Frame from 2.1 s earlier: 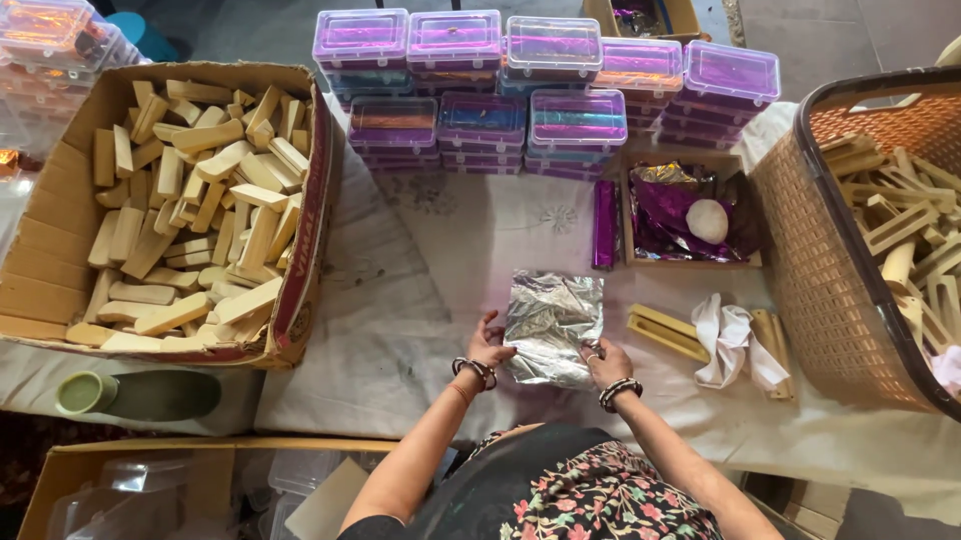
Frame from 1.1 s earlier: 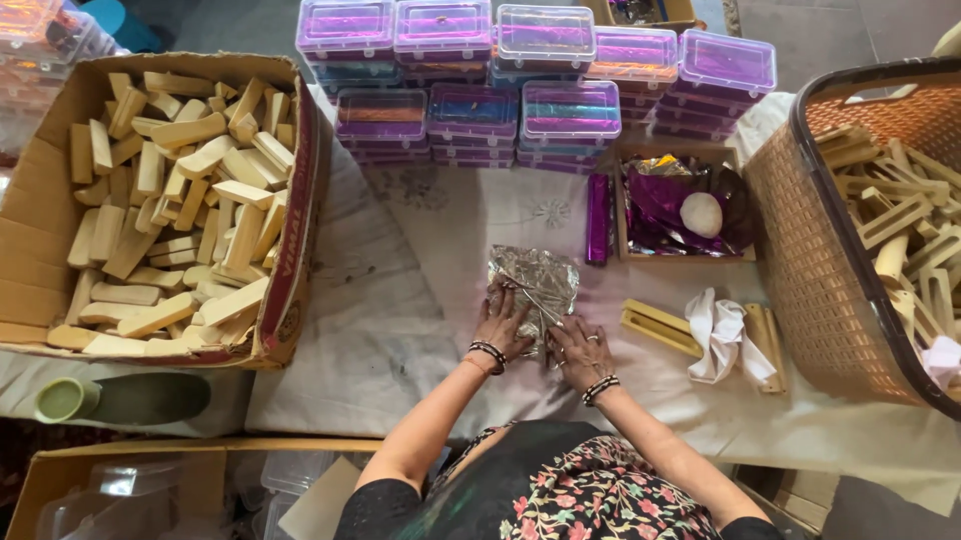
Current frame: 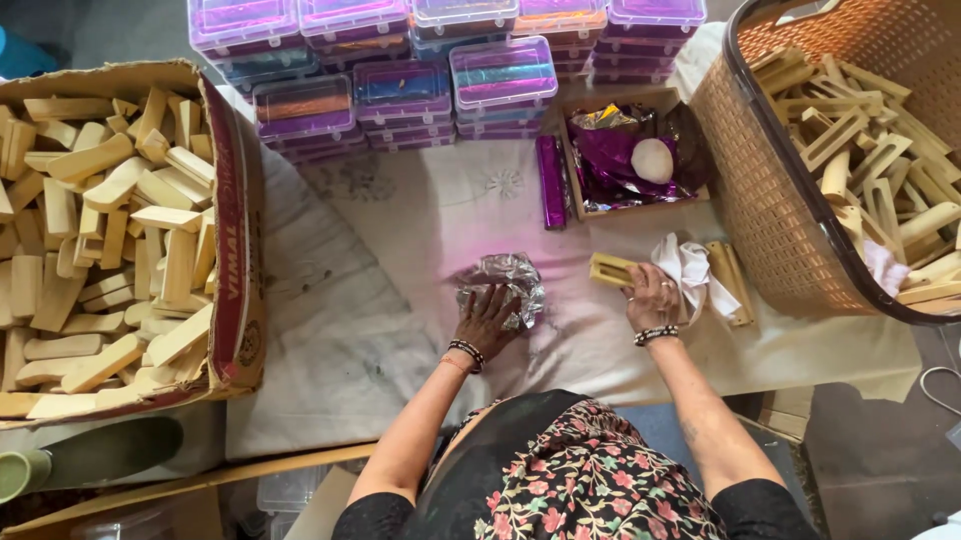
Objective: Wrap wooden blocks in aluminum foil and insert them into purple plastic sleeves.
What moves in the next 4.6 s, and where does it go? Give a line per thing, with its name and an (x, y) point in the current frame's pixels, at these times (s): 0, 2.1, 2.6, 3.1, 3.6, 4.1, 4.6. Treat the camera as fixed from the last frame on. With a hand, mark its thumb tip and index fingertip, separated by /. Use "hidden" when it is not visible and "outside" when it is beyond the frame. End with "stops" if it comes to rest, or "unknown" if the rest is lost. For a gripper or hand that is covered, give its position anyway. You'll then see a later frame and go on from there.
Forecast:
silver and purple foil sheet: (502, 291) (493, 264) (492, 266) (491, 268) (494, 276) (494, 265) (495, 264)
pair of slotted wooden blocks: (625, 274) (628, 266) (628, 266) (628, 266) (626, 252) (628, 256) (605, 273)
right hand: (626, 288)/(631, 265) outside/(645, 534) unknown

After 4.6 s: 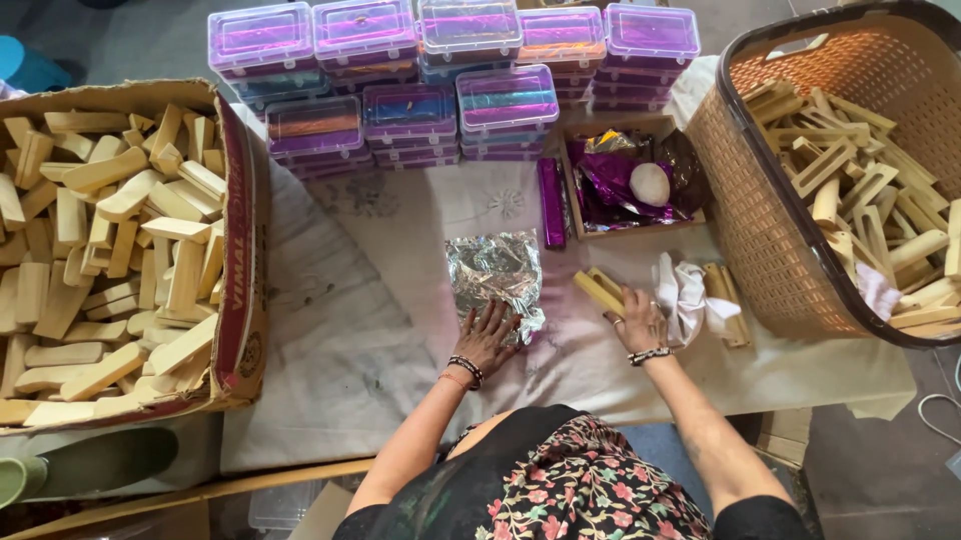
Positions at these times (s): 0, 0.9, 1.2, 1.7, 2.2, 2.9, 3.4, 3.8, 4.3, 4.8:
silver and purple foil sheet: (495, 282) (491, 309) (479, 307) (491, 287) (496, 289) stops
pair of slotted wooden blocks: (604, 294) (599, 283) (593, 290) (536, 282) (558, 300) (572, 286) (497, 304) (500, 320) stops
left hand: (518, 347)/(517, 313) (518, 348)/(518, 315) (516, 350)/(512, 306) (515, 353)/(526, 321) (513, 358)/(524, 316) (514, 357)/(530, 325) (493, 339)/(495, 306) (494, 326)/(490, 304) (482, 333)/(473, 302) (479, 341)/(482, 317)
right hand: (606, 315)/(623, 286) (606, 306)/(618, 279) (601, 311)/(614, 285) (537, 305)/(536, 278) (566, 319)/(580, 294) (584, 313)/(596, 290) (523, 320)/(522, 295) (531, 329)/(516, 306) (519, 334)/(532, 296) (538, 348)/(521, 312)

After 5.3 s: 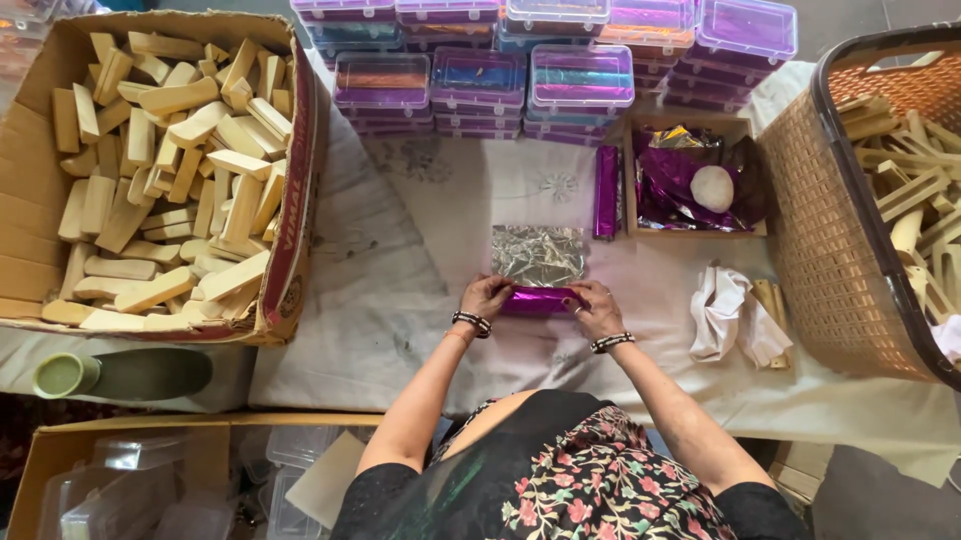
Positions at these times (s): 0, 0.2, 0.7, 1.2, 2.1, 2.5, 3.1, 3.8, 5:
silver and purple foil sheet: (538, 270) (537, 268) (537, 266) (541, 271) (534, 266) (533, 270) (535, 278) (536, 291) (539, 296)
left hand: (511, 288)/(511, 282) (511, 283)/(509, 277) (523, 304)/(527, 283) (521, 303)/(519, 277) (513, 277)/(510, 266) (513, 304)/(516, 279) (513, 284)/(517, 266) (513, 290)/(512, 280) (520, 300)/(522, 287)
right hand: (566, 301)/(565, 287) (566, 290)/(575, 283) (565, 286)/(571, 285) (597, 277)/(602, 261) (564, 283)/(565, 264) (559, 302)/(556, 279) (563, 285)/(559, 271) (562, 291)/(561, 284) (560, 296)/(561, 285)

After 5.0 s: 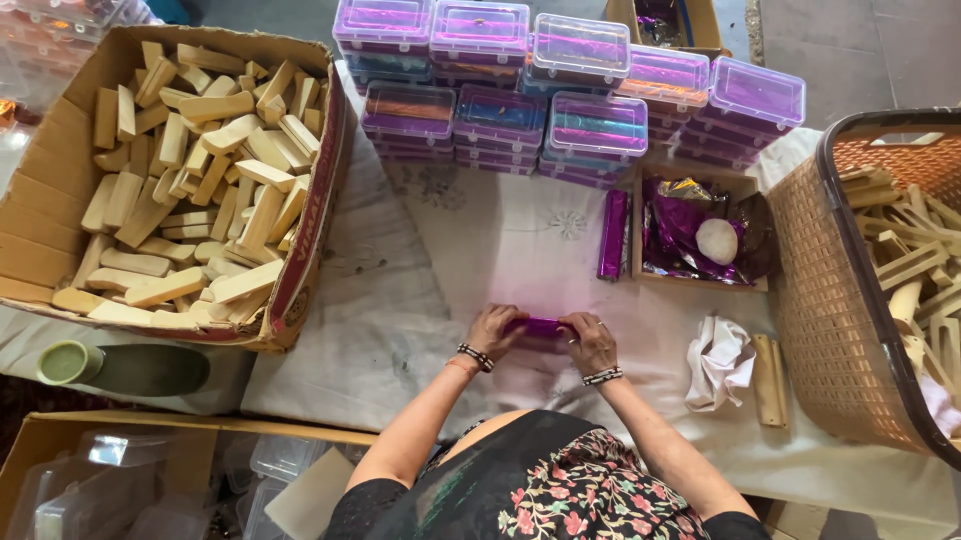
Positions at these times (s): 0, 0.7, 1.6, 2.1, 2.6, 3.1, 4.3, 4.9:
silver and purple foil sheet: (541, 327) (539, 334) (540, 338) (540, 330) (542, 338) (569, 252) (597, 225) (597, 225)
left hand: (522, 329)/(525, 316) (517, 326)/(523, 314) (508, 339)/(519, 323) (515, 345)/(521, 321) (507, 337)/(515, 322) (493, 336)/(484, 301) (495, 332)/(486, 299) (493, 324)/(484, 295)
right hand: (562, 328)/(563, 318) (566, 334)/(561, 320) (574, 354)/(560, 330) (577, 338)/(568, 321) (569, 353)/(566, 329) (577, 286)/(589, 271) (634, 340)/(640, 345) (640, 351)/(650, 359)

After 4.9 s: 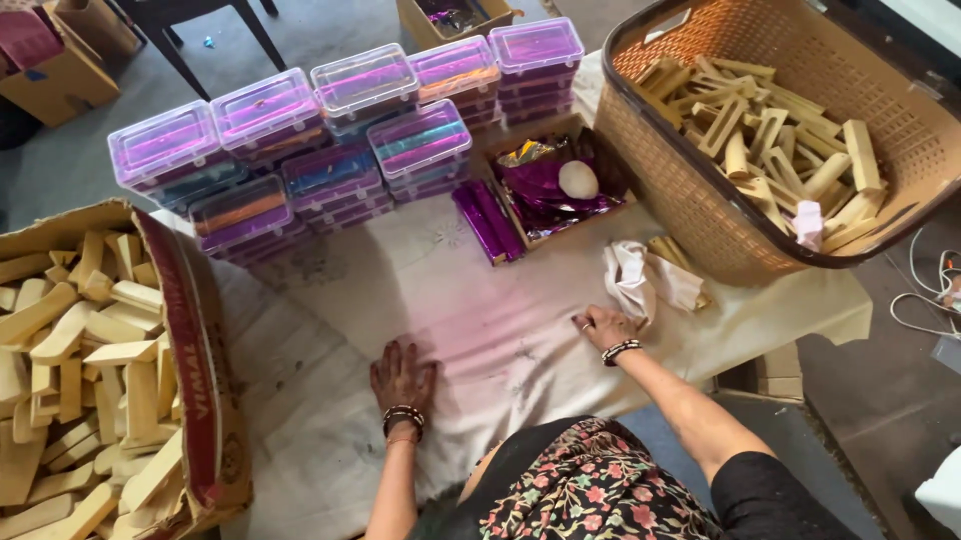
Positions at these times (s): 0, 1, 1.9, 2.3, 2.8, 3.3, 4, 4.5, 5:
white cloth: (646, 279) (646, 279) (646, 279) (646, 279) (646, 279) (646, 279) (646, 279) (643, 285) (639, 306)
slotted wooden block: (671, 264) (671, 264) (671, 264) (671, 264) (671, 264) (678, 258) (596, 281) (541, 339) (491, 341)
slotted wooden block: (683, 262) (683, 262) (683, 262) (683, 262) (683, 262) (698, 252) (636, 301) (571, 353) (571, 353)
left hand: (432, 366)/(411, 343) (505, 368)/(482, 343) (513, 350)/(478, 338) (509, 350)/(475, 338) (506, 352)/(472, 340) (508, 356)/(475, 343) (508, 362)/(474, 344) (533, 367)/(526, 336) (502, 352)/(489, 351)
right hand: (575, 318)/(588, 319) (748, 149)/(745, 151) (715, 157)/(712, 146) (752, 82)/(754, 71) (678, 290)/(675, 264) (689, 286)/(694, 254) (620, 304)/(614, 272) (633, 295)/(641, 266) (646, 301)/(640, 290)

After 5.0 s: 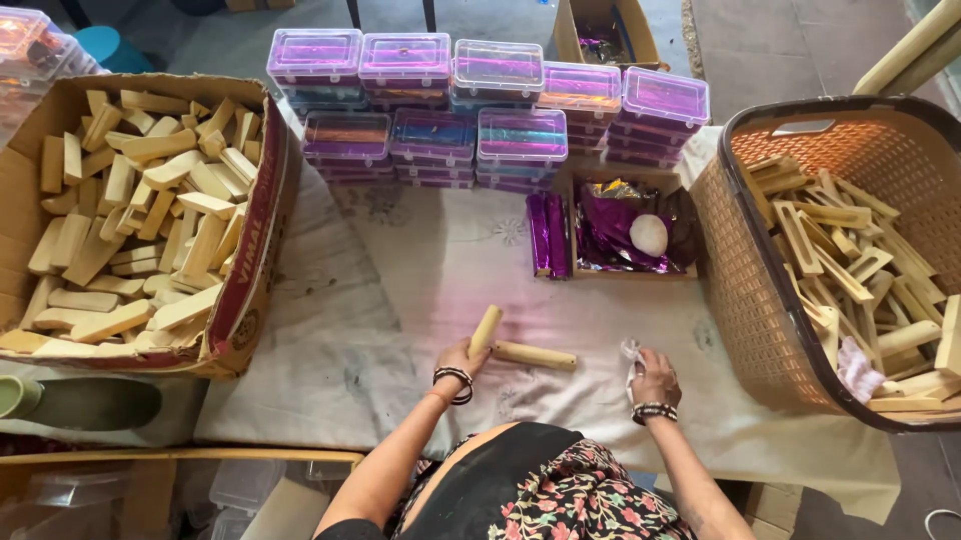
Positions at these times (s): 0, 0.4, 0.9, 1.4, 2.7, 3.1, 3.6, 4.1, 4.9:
white cloth: (632, 364) (515, 340) (541, 351) (574, 317) (503, 355) (575, 327) (524, 346) (571, 314) (541, 326)
slotted wooden block: (483, 333) (562, 329) (524, 318) (533, 320) (561, 331) (530, 327) (521, 367) (512, 336) (492, 320)
left hand: (488, 347)/(477, 341) (512, 320)/(529, 330) (520, 339)/(519, 326) (532, 350)/(529, 332) (525, 368)/(524, 362) (513, 353)/(520, 351) (508, 361)/(510, 333) (499, 361)/(483, 352) (480, 335)/(482, 337)
right hand: (640, 363)/(640, 350) (529, 345)/(526, 339) (562, 320)/(553, 315) (596, 295)/(572, 299) (505, 365)/(508, 345) (586, 312)/(569, 319) (517, 375)/(519, 365) (561, 322)/(571, 316) (554, 351)/(553, 327)

